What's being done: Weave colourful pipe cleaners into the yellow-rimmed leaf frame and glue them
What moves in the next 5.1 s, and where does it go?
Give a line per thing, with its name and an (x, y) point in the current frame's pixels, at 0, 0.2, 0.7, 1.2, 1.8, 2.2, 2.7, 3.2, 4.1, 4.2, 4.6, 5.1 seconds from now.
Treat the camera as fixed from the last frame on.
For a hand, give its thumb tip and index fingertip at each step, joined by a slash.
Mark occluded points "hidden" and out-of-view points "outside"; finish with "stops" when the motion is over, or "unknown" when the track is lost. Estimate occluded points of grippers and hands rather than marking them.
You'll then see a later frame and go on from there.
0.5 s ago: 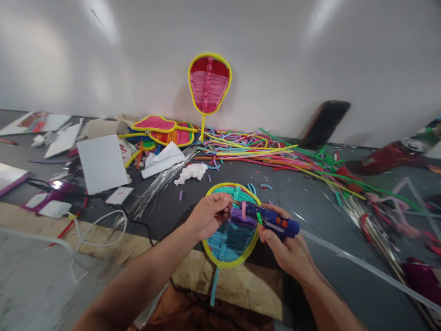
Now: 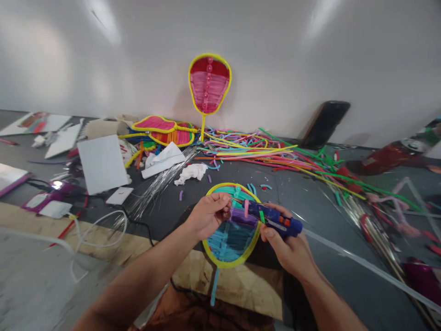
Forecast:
blue hot glue gun: (275, 220) (288, 218) (327, 203) (331, 208) (326, 207) (325, 205) (326, 205) (320, 204) (314, 203) (315, 204) (310, 205) (310, 205)
small teal pipe cleaner coil: (230, 200) (231, 197) (237, 188) stops
left hand: (232, 198)/(226, 205) (232, 196)/(228, 202) (238, 187)/(239, 191) (238, 192)/(238, 195) (221, 198)/(237, 194) (223, 197)/(237, 195) (220, 199)/(235, 195) (211, 183)/(207, 180) (173, 169)/(158, 155) (190, 179)/(188, 165) (195, 188)/(200, 177) (190, 187)/(200, 179)
right hand: (264, 225)/(265, 208) (277, 219)/(273, 210) (323, 208)/(302, 220) (325, 207)/(302, 224) (320, 207)/(299, 223) stops

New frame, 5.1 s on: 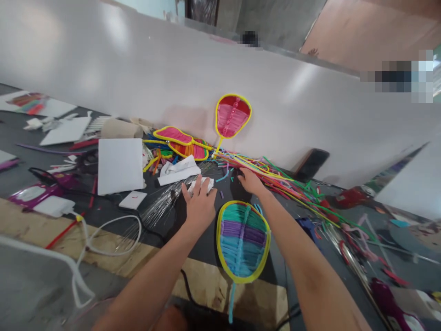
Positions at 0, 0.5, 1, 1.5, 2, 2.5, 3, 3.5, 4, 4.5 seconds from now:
long mint green pipe cleaner: hidden hidden hidden (293, 166) (307, 159) (295, 154) (295, 154) (275, 163) (267, 167) (267, 167)
right hand: (237, 178)/(238, 172) (227, 176)/(228, 171) (260, 178)/(264, 175) (282, 179)/(284, 175) (303, 167)/(300, 167) (303, 175)/(297, 172) (265, 184)/(267, 190) (277, 170)/(274, 172) (270, 188)/(265, 188) (276, 180)/(269, 178)

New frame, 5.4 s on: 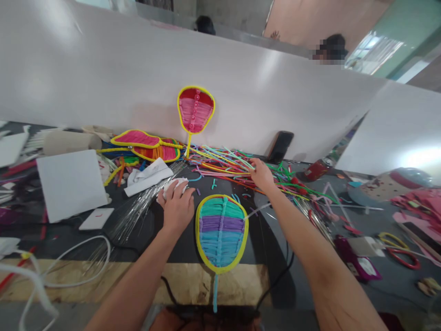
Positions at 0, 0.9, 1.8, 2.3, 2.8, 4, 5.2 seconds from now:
short teal pipe cleaner piece: hidden (238, 183) (199, 190) (229, 211) (230, 219) (234, 217) (235, 230)
left hand: (190, 196)/(195, 191) (185, 196)/(194, 188) (201, 193)/(198, 196) (229, 217)/(228, 215) (236, 223)/(230, 228) (232, 220)/(231, 224) (234, 225)/(230, 229)
right hand: (249, 170)/(245, 167) (241, 185)/(240, 189) (214, 186)/(212, 188) (233, 211)/(228, 214) (240, 221)/(228, 218) (238, 221)/(237, 223) (237, 225)/(232, 226)

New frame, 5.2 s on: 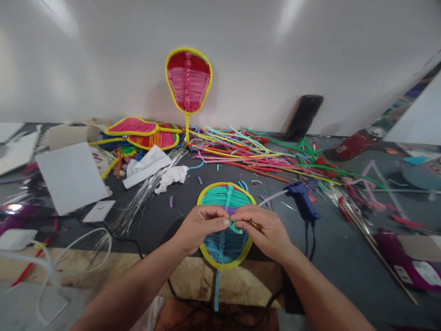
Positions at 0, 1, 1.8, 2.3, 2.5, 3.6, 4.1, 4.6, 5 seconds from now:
short teal pipe cleaner piece: (234, 228) (230, 229) (231, 225) (227, 217) (228, 215) (234, 214) (229, 212) stops
left hand: (233, 222)/(229, 226) (233, 220)/(226, 226) (235, 218)/(230, 224) (230, 210)/(225, 217) (227, 209)/(224, 214) (234, 220)/(234, 220) (225, 213)/(226, 219) (226, 216)/(228, 221) (229, 216)/(228, 221)
right hand: (237, 222)/(230, 223) (232, 224)/(226, 220) (237, 220)/(225, 216) (232, 221)/(228, 205) (230, 222)/(228, 219) (236, 212)/(236, 216) (233, 215)/(233, 219) (235, 218)/(234, 226) (234, 218)/(232, 220)

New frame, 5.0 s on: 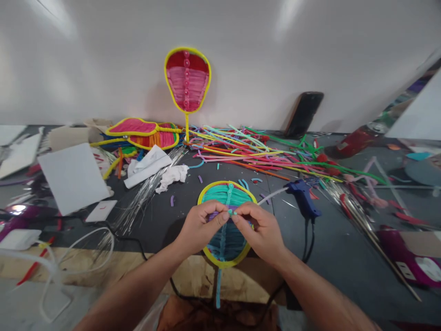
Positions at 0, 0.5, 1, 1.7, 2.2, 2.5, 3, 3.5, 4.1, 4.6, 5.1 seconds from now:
short teal pipe cleaner piece: (230, 212) (231, 223) (230, 211) (231, 214) (231, 212) (231, 211) (230, 210) (230, 211) stops
left hand: (230, 213)/(229, 219) (233, 221)/(227, 231) (232, 212)/(228, 216) (228, 215)/(228, 221) (231, 213)/(231, 216) (231, 211)/(231, 215) (227, 206)/(226, 214) (228, 209)/(228, 216) (228, 209)/(231, 213) (231, 208)/(228, 213) (234, 215)/(232, 218)

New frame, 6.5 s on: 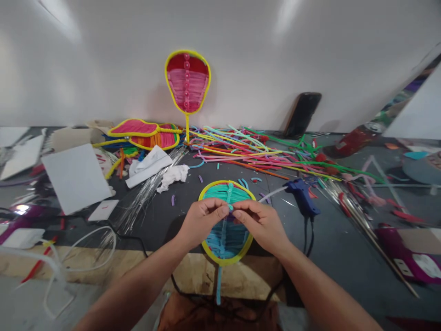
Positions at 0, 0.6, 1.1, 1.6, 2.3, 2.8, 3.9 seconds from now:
right hand: (235, 212)/(229, 209) (233, 213)/(231, 217) (236, 212)/(231, 204) (234, 215)/(227, 210) (237, 210)/(230, 208) (235, 213)/(232, 217) (231, 216)/(235, 221)

